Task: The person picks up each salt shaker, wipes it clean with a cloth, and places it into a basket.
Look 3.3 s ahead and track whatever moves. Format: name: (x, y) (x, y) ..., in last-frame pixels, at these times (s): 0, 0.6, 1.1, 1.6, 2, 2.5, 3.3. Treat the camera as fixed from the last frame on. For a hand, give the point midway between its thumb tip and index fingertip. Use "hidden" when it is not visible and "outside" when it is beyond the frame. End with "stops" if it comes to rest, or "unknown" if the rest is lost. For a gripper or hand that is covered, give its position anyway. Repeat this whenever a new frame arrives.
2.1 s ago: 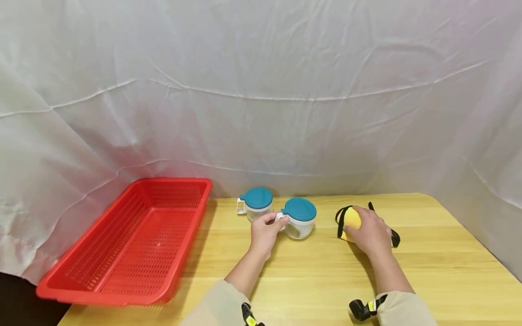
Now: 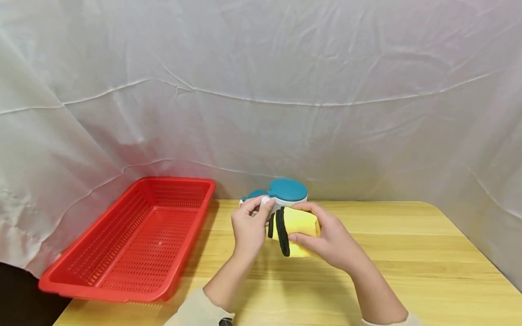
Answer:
yellow cloth with black trim: (296, 230) (298, 224) (295, 224) (300, 223) (298, 223) (306, 220) (310, 219)
right hand: (293, 222) (296, 217) (293, 218) (298, 216) (297, 216) (305, 212) (310, 211)

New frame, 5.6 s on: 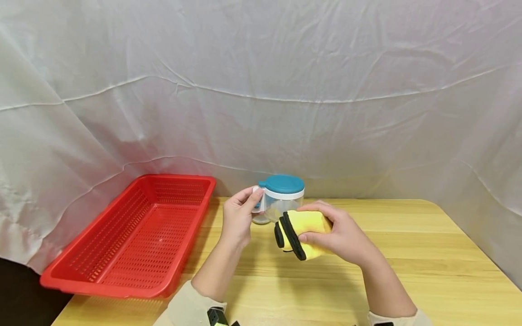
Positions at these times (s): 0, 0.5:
yellow cloth with black trim: (302, 232) (325, 216)
right hand: (301, 225) (324, 207)

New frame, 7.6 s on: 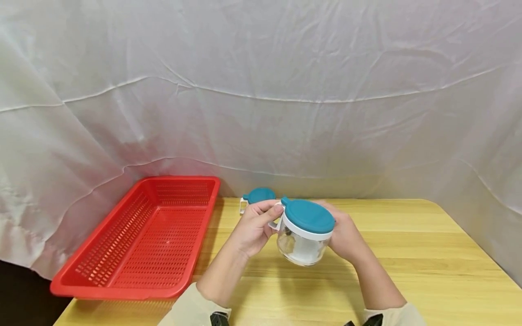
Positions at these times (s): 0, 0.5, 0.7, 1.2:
clear salt shaker with teal lid: (306, 232) (305, 229) (300, 222) (291, 212)
left hand: (287, 206) (285, 204) (280, 201) (271, 194)
right hand: (307, 215) (310, 212) (310, 213) (314, 206)

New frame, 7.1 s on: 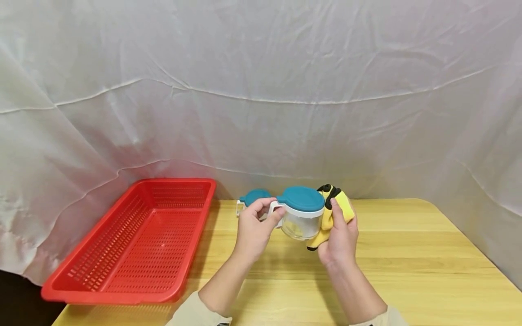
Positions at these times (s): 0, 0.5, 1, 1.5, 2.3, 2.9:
clear salt shaker with teal lid: (302, 212) (307, 215) (306, 218) (304, 216) (296, 215) (280, 205)
yellow cloth with black trim: (333, 212) (338, 211) (339, 211) (336, 212) (330, 213) (312, 216)
left hand: (285, 206) (289, 218) (286, 225) (285, 218) (276, 209) (261, 198)
right hand: (338, 195) (343, 195) (342, 195) (341, 197) (336, 202) (315, 206)

